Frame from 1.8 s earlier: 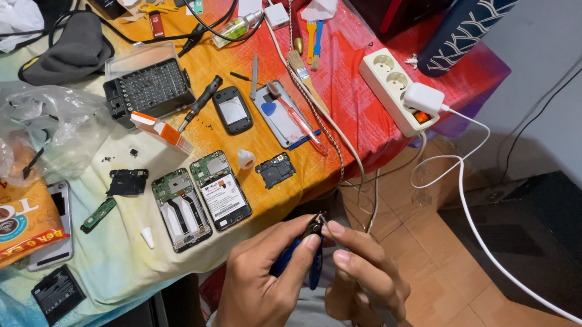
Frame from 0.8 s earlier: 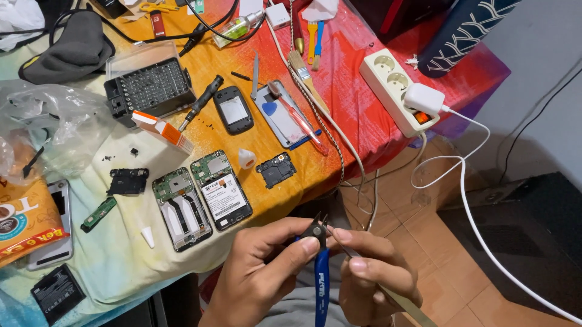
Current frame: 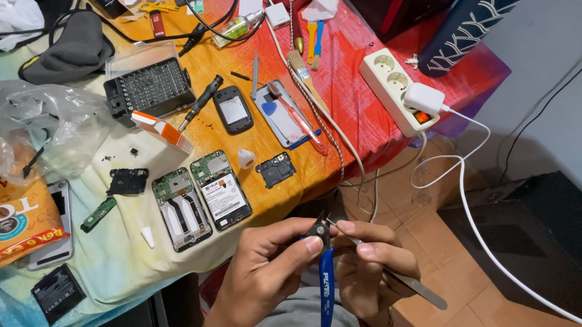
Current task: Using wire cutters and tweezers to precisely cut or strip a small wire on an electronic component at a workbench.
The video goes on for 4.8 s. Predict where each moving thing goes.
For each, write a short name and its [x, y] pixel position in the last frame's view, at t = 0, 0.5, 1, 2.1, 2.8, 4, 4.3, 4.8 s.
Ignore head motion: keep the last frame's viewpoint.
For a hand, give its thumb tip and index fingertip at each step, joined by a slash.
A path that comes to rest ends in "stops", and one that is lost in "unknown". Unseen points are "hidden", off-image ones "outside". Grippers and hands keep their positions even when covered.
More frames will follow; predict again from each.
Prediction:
blue-handled wire cutters: [321, 255] [328, 251] [324, 261] [332, 256] [325, 252] [334, 269] [335, 265] [320, 249]
metal tweezers: [387, 267] [389, 267] [402, 262] [405, 279] [374, 280] [413, 287] [409, 278] [416, 258]
left hand: [319, 241]/[337, 232] [324, 238]/[343, 227] [324, 246]/[345, 239] [330, 245]/[351, 229] [327, 245]/[342, 220] [332, 255]/[337, 269] [332, 252]/[354, 240] [321, 228]/[327, 247]
right hand: [376, 258]/[367, 253] [378, 255]/[374, 249] [391, 249]/[384, 240] [391, 274]/[385, 261] [364, 270]/[361, 266] [393, 272]/[386, 269] [396, 268]/[386, 259] [407, 259]/[393, 254]

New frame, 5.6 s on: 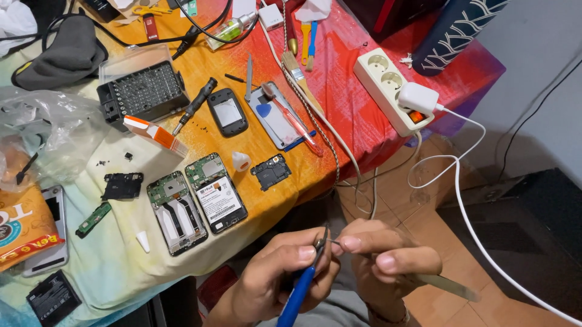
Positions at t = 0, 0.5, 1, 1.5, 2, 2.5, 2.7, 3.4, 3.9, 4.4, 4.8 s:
blue-handled wire cutters: [307, 274] [314, 287] [298, 278] [293, 279] [278, 270] [293, 287] [295, 289] [295, 291] [302, 296] [296, 294] [294, 288]
metal tweezers: [406, 272] [403, 269] [413, 276] [403, 270] [415, 254] [396, 260] [398, 266] [404, 278] [406, 278] [406, 281] [404, 276]
left hand: [314, 250]/[308, 274] [319, 264]/[317, 286] [307, 257]/[307, 281] [303, 255]/[301, 286] [280, 256]/[297, 276] [291, 270]/[311, 296] [294, 273]/[312, 296] [296, 282]/[313, 299] [299, 286]/[317, 303] [297, 282]/[311, 300] [298, 275]/[310, 295]
right hand: [387, 271]/[388, 264] [386, 269]/[386, 267] [392, 274]/[397, 276] [383, 273]/[385, 266] [403, 263]/[398, 254] [391, 272]/[381, 265] [378, 266]/[381, 273] [350, 291]/[382, 283] [352, 284]/[384, 283] [332, 290]/[379, 280] [347, 282]/[378, 277]

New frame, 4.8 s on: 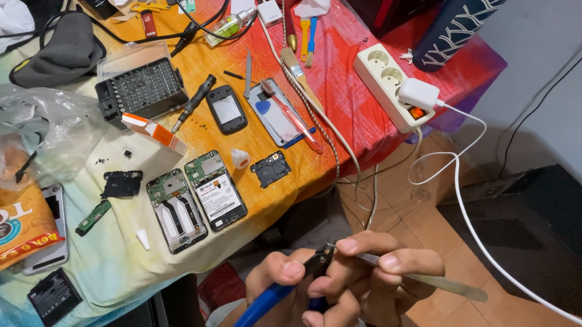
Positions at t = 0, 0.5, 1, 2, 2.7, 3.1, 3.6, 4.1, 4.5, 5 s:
left hand: [299, 272]/[311, 292] [295, 275]/[310, 293] [293, 271]/[307, 290] [293, 276]/[306, 292] [294, 281]/[307, 297] stops
right hand: [348, 279]/[380, 274] [329, 294]/[379, 274] [319, 293]/[377, 277] [369, 289]/[377, 276] [373, 277]/[385, 277] [379, 275]/[383, 272] [367, 284]/[385, 279] [344, 304]/[386, 281] [326, 315]/[389, 284] [367, 286]/[389, 279]

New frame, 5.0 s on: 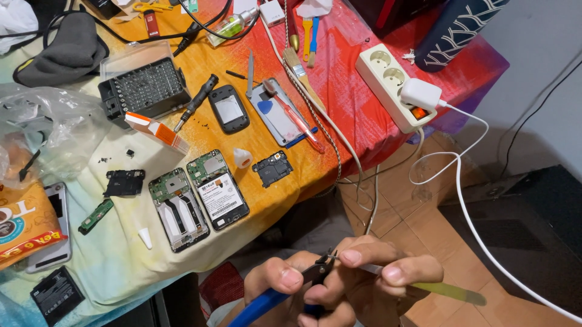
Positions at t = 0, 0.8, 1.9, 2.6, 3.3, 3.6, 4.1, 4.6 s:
blue-handled wire cutters: [294, 292] [293, 288] [294, 292] [316, 275] [313, 271] [314, 268] [301, 264] [307, 270]
metal tweezers: [406, 280] [400, 272] [407, 298] [407, 255] [416, 256] [406, 276] [373, 291] [355, 286]
left hand: [294, 283]/[308, 298] [295, 281]/[310, 292] [295, 285]/[309, 300] [344, 284]/[338, 282] [341, 269]/[331, 270] [341, 264]/[321, 267] [321, 253]/[325, 236] [323, 255]/[328, 234]
right hand: [369, 286]/[391, 278] [359, 289]/[384, 273] [320, 294]/[389, 292] [389, 262]/[384, 249] [398, 258]/[393, 248] [377, 268]/[379, 260] [351, 276]/[357, 270] [350, 286]/[357, 282]

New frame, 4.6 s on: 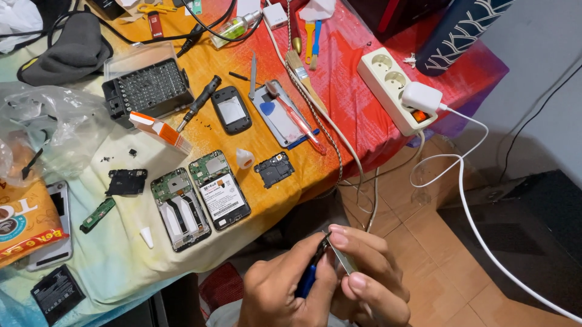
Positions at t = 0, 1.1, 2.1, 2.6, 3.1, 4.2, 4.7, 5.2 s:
blue-handled wire cutters: [310, 268] [310, 263] [316, 253] [309, 250] [312, 249] [307, 240] [327, 258] [311, 277]
metal tweezers: [357, 284] [359, 282] [409, 253] [416, 240] [398, 226] [406, 222] [384, 223] [400, 264]
left hand: [326, 254]/[330, 233] [327, 251]/[331, 232] [339, 262]/[343, 231] [341, 254]/[317, 223] [344, 253]/[321, 220] [318, 231]/[315, 226] [324, 240]/[334, 252] [316, 256]/[333, 280]
right hand: [352, 284]/[359, 280] [355, 282]/[357, 281] [402, 257]/[399, 244] [416, 246]/[398, 238] [358, 236]/[381, 234] [418, 221]/[382, 225] [399, 234]/[378, 225] [422, 285]/[387, 265]

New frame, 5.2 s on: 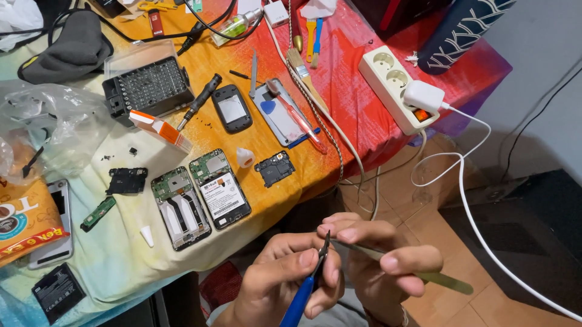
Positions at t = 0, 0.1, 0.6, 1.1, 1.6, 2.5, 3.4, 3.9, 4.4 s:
blue-handled wire cutters: [310, 278] [310, 282] [311, 285] [319, 288] [316, 290] [313, 292] [307, 274] [306, 257] [302, 257]
metal tweezers: [400, 265] [402, 275] [405, 288] [410, 293] [409, 296] [415, 286] [396, 289] [395, 259] [394, 262]
left hand: [315, 257]/[332, 280] [314, 260]/[332, 284] [316, 261]/[324, 283] [324, 267]/[329, 285] [321, 268]/[329, 288] [317, 272]/[326, 291] [312, 250]/[317, 272] [311, 237]/[317, 258] [310, 234]/[312, 258]
right hand: [422, 286]/[387, 266] [424, 299]/[390, 275] [422, 310]/[386, 287] [423, 304]/[390, 287] [425, 314]/[390, 294] [433, 308]/[402, 284] [399, 297]/[380, 277] [394, 264]/[375, 249] [394, 268]/[377, 250]

